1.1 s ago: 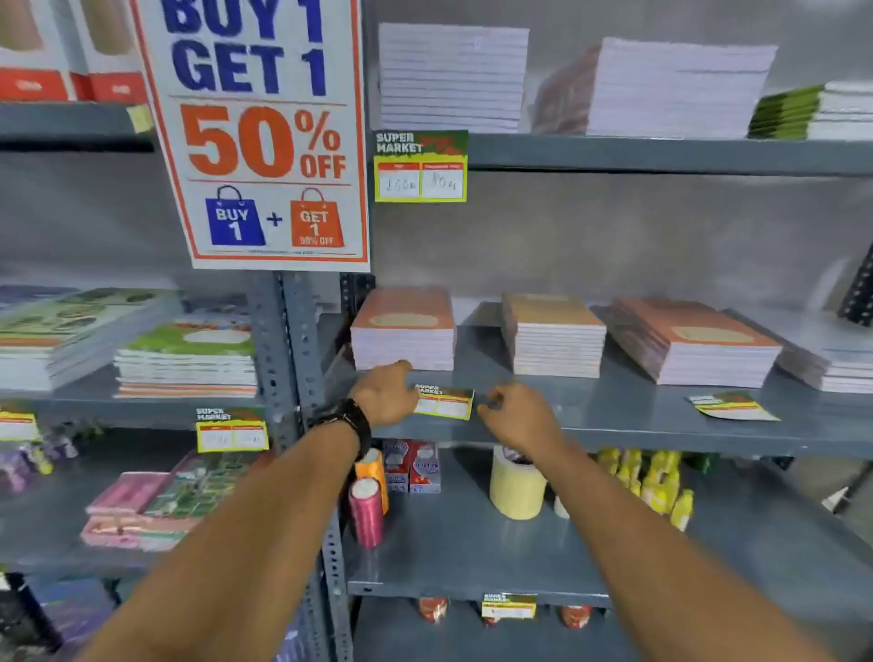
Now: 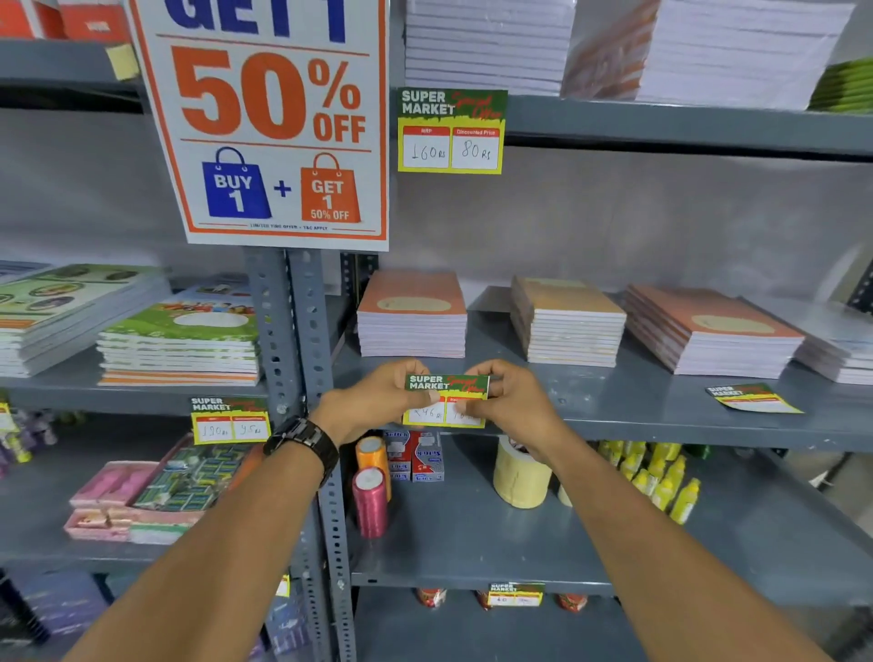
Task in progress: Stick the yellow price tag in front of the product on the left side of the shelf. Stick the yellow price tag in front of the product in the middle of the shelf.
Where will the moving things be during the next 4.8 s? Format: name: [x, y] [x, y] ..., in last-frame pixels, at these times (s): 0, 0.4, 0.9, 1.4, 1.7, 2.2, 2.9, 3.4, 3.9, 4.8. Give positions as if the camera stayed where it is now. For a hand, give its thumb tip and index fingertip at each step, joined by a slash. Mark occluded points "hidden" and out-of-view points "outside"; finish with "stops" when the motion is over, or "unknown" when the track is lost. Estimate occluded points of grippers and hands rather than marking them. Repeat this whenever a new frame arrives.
yellow price tag: [446, 401] [445, 427] [441, 447] [442, 436] [443, 434] [458, 437] [440, 436] stops
yellow price tag: [753, 397] [753, 397] [753, 397] [753, 397] [753, 397] [753, 397] [769, 400] [722, 397] [723, 393] [745, 447]
left hand: [438, 400]/[432, 389] [440, 428]/[441, 418] [430, 424]/[419, 427] [431, 422]/[416, 423] [429, 416]/[412, 410] [455, 426]/[441, 401] [737, 412]/[722, 400] [736, 391]/[708, 381] [729, 382]/[736, 378] [768, 445]/[775, 438]
right hand: [458, 412]/[466, 385] [454, 432]/[453, 416] [448, 437]/[457, 433] [453, 426]/[473, 427] [456, 425]/[485, 428] [475, 436]/[497, 425] [811, 412]/[808, 405] [781, 390]/[775, 381] [774, 381]/[759, 376] [790, 456]/[795, 453]

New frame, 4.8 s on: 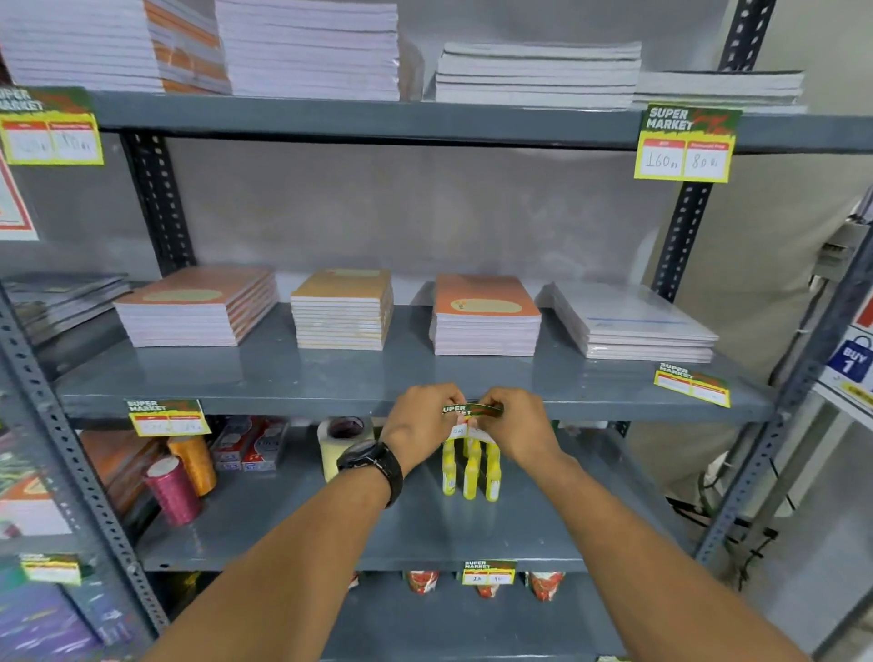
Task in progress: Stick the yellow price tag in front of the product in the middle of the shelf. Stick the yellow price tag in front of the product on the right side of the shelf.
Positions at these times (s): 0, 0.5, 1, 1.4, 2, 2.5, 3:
yellow price tag: [692, 384] [692, 384] [692, 384] [692, 384] [671, 386] [676, 382] [688, 418]
left hand: [455, 414]/[463, 407] [459, 405]/[461, 399] [461, 420]/[448, 392] [566, 403]/[562, 390] [674, 377]/[654, 363] [693, 364]/[689, 357] [708, 400]/[701, 400]
right hand: [477, 424]/[478, 420] [482, 413]/[496, 407] [492, 417]/[515, 403] [647, 403]/[652, 413] [714, 381]/[719, 382] [708, 372]/[712, 369] [715, 412]/[725, 404]

